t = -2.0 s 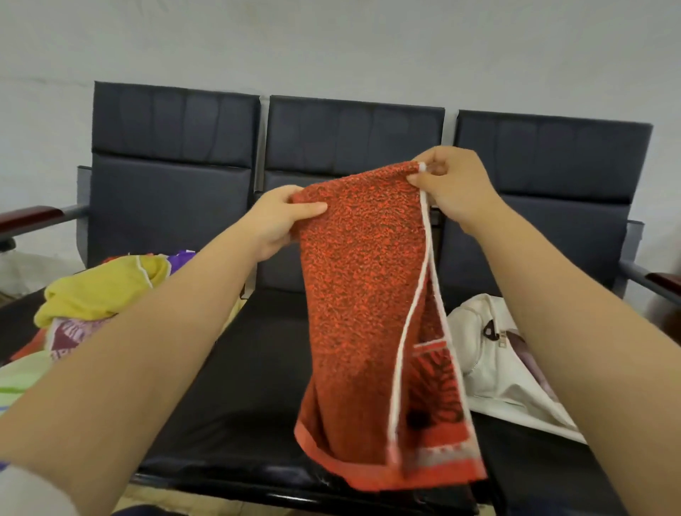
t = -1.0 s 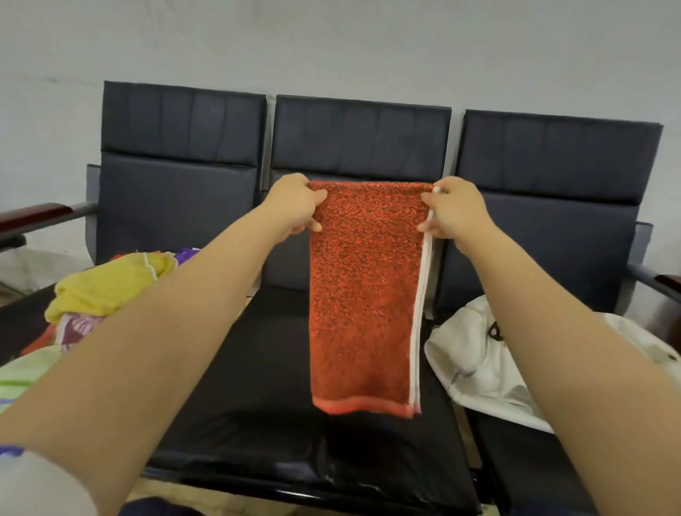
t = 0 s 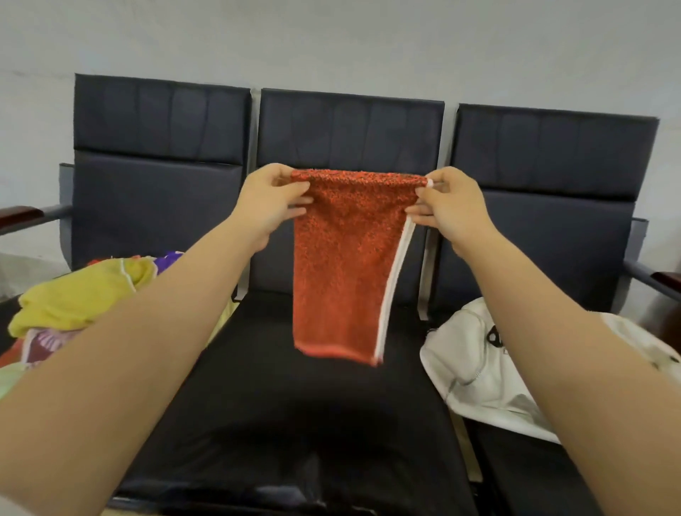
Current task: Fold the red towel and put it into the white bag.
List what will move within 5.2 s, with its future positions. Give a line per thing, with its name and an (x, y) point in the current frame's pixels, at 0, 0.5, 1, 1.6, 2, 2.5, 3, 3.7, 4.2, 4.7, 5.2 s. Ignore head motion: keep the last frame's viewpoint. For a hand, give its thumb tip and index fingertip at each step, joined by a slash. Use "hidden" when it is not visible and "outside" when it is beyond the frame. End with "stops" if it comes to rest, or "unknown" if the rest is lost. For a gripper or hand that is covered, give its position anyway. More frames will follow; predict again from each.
red towel with white edge: (349, 261) (339, 396) (340, 410) (337, 411) (338, 414) (340, 417) (341, 431) (340, 428) (343, 426) (363, 445) (440, 382)
left hand: (306, 184)/(305, 181) (276, 459)/(284, 446) (298, 434)/(300, 438) (314, 456)/(301, 446) (301, 427)/(297, 428) (303, 431)/(305, 428) (298, 415)/(297, 415) (308, 434)/(300, 419) (317, 406)/(318, 395) (322, 443)/(350, 404) (408, 357)/(419, 348)
right hand: (420, 188)/(422, 187) (399, 456)/(389, 451) (395, 452)/(392, 448) (366, 444)/(374, 431) (381, 438)/(374, 443) (368, 422)/(377, 416) (383, 428)/(384, 424) (368, 444)/(370, 435) (366, 412)/(359, 403) (373, 421)/(378, 439) (428, 349)/(411, 355)

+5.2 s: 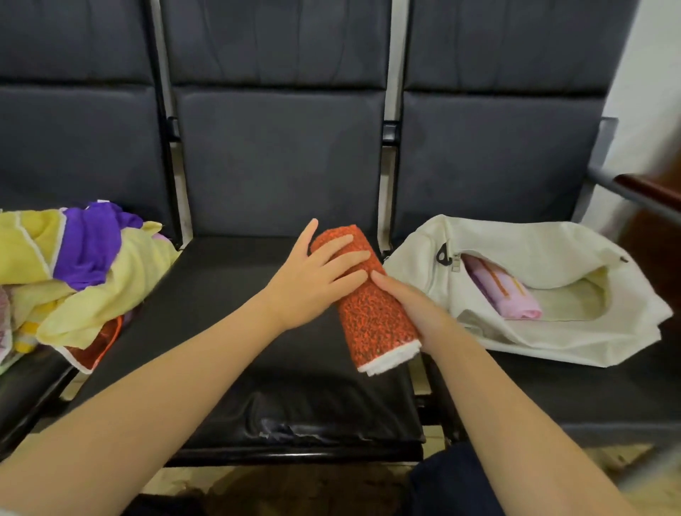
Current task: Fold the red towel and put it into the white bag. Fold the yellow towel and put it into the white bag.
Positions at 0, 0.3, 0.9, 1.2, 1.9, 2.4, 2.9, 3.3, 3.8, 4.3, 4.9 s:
red towel with white edge: (370, 306) (484, 261) (564, 301) (545, 249) (527, 281) (550, 276) stops
bright yellow towel: (30, 245) (30, 245) (30, 245) (30, 245) (30, 245) (30, 245) (30, 245) outside outside (228, 212) (269, 219)
white zippered bag: (532, 289) (532, 289) (513, 292) (526, 286) (527, 289) (430, 279) stops
left hand: (344, 285)/(358, 274) (419, 255)/(428, 235) (499, 233)/(495, 224) (481, 205)/(497, 175) (487, 228)/(507, 202) (424, 209)/(422, 200) (145, 273)/(146, 249) outside/(2, 261) (34, 170)/(46, 178) (160, 273)/(150, 249) (103, 177)/(96, 152)
right hand: (363, 274)/(351, 282) (490, 236)/(472, 238) (547, 276)/(526, 257) (540, 227)/(541, 204) (539, 267)/(538, 261) (434, 200)/(435, 207) (163, 273)/(175, 267) (113, 310)/(125, 303) (66, 255)/(90, 217) (190, 135)/(180, 140) (318, 127)/(323, 140)

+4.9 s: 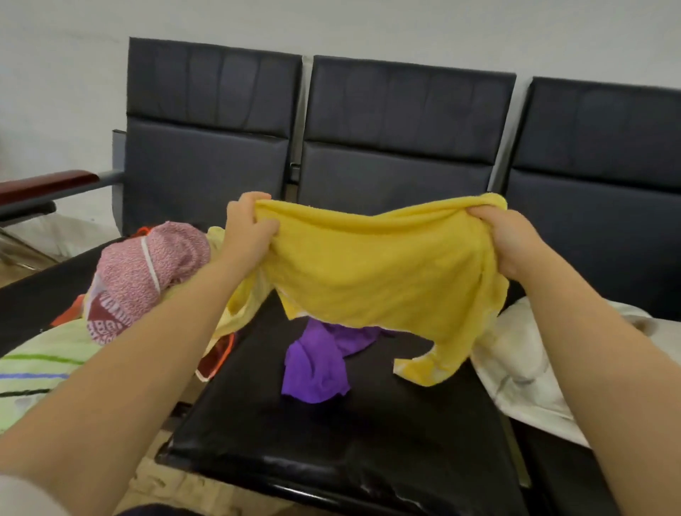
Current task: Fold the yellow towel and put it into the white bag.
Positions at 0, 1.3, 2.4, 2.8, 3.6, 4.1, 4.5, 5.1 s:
bright yellow towel: (383, 271) (390, 284) (409, 299) (422, 294) (490, 326) (454, 258) (456, 329) (463, 312)
left hand: (275, 221)/(270, 198) (308, 174)/(310, 160) (332, 196)/(333, 193) (424, 177)/(447, 164) (410, 242)/(387, 247) (413, 161)/(395, 152) (408, 161)/(397, 168) (391, 308)/(392, 298)
right hand: (467, 206)/(465, 216) (512, 235)/(502, 216) (478, 187)/(489, 190) (428, 147)/(430, 154) (508, 186)/(503, 179) (525, 169)/(527, 158) (535, 175)/(527, 181) (505, 306)/(506, 305)

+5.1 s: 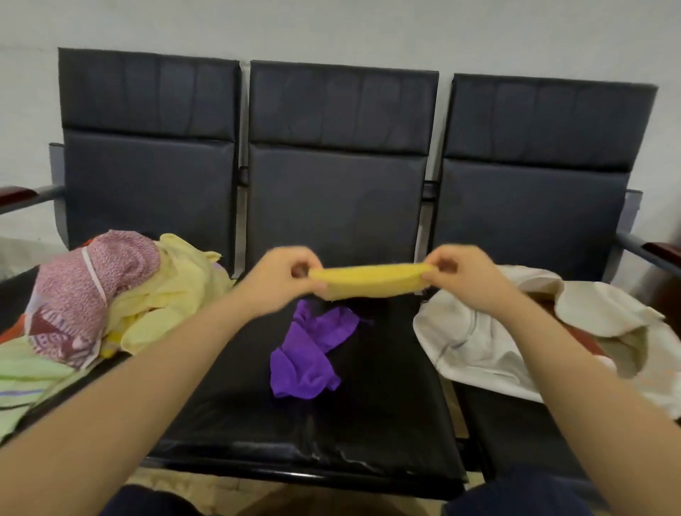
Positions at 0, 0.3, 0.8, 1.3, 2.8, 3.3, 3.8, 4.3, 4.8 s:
bright yellow towel: (372, 281) (356, 375) (360, 387) (372, 395) (367, 375) (366, 373) (367, 371) (370, 382) (363, 371)
purple towel: (308, 351) (308, 351) (308, 351) (308, 351) (308, 351) (308, 351) (308, 351) (308, 351) (260, 347)
left hand: (323, 289)/(321, 278) (313, 447)/(326, 430) (340, 382)/(351, 368) (383, 329)/(376, 331) (326, 402)/(341, 401) (334, 399)/(325, 389) (323, 390)/(330, 384) (334, 373)/(318, 381) (277, 382)/(263, 358)
right hand: (424, 276)/(423, 275) (417, 447)/(413, 440) (415, 454)/(401, 459) (406, 467)/(397, 453) (404, 417)/(401, 423) (399, 400)/(406, 384) (406, 406)/(395, 403) (415, 405)/(411, 384) (375, 419)/(357, 384)

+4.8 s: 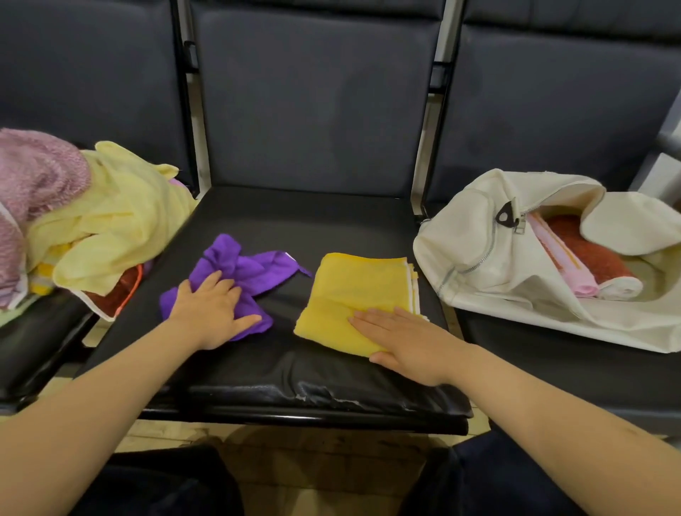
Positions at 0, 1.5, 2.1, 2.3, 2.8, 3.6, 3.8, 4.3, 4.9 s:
bright yellow towel: (355, 301) (338, 313) (342, 321) (348, 325) (367, 343) (659, 270) (650, 278) (643, 212) (623, 251)
purple towel: (232, 277) (213, 284) stops
white zippered bag: (553, 259) (553, 259) (553, 259) (553, 259) (553, 259) (553, 259) (553, 259) (557, 265) (559, 271)
left hand: (256, 315)/(238, 289) (314, 313)/(303, 313) (314, 299)/(299, 291) (333, 316)/(321, 310) (333, 328)/(363, 299) (547, 204)/(548, 202) (570, 217)/(564, 206) (560, 180)/(592, 147) (586, 177)/(630, 141)
right hand: (369, 353)/(347, 315) (361, 348)/(358, 310) (373, 302)/(362, 295) (369, 309)/(359, 305) (356, 311)/(369, 330) (655, 220)/(644, 223) (624, 245)/(602, 228) (659, 221)/(657, 189) (629, 234)/(640, 222)

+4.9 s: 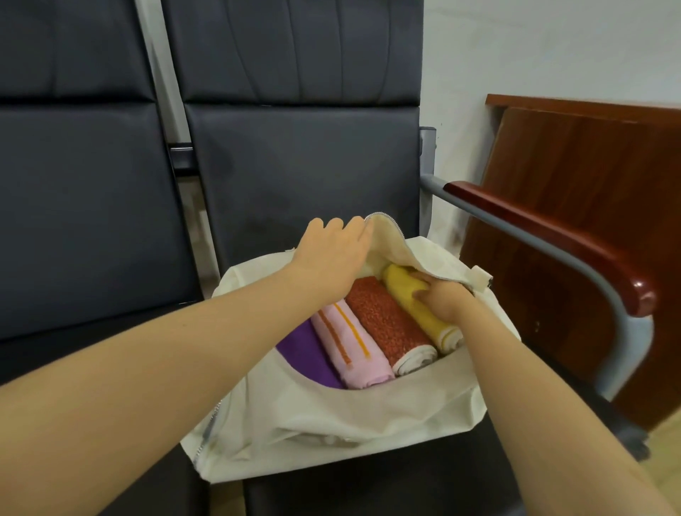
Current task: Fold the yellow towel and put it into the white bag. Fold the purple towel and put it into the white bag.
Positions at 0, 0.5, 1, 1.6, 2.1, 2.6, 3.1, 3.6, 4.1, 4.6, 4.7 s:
bright yellow towel: (418, 303) (416, 317) (412, 336) (412, 336) (412, 336) (412, 336) (412, 336) (412, 336) (412, 336) hidden hidden
purple towel: outside outside outside outside (56, 478) (57, 430) (86, 465) outside (57, 440) outside outside
white zippered bag: (351, 362) (358, 363) (355, 338) stops
left hand: (338, 253)/(362, 208) (331, 282)/(355, 252) (124, 378)/(149, 338) outside outside outside outside outside outside unknown
right hand: (415, 287)/(423, 268) (383, 306)/(409, 298) (141, 348)/(153, 337) outside outside (48, 330)/(25, 365) (67, 382)/(67, 396) outside outside unknown

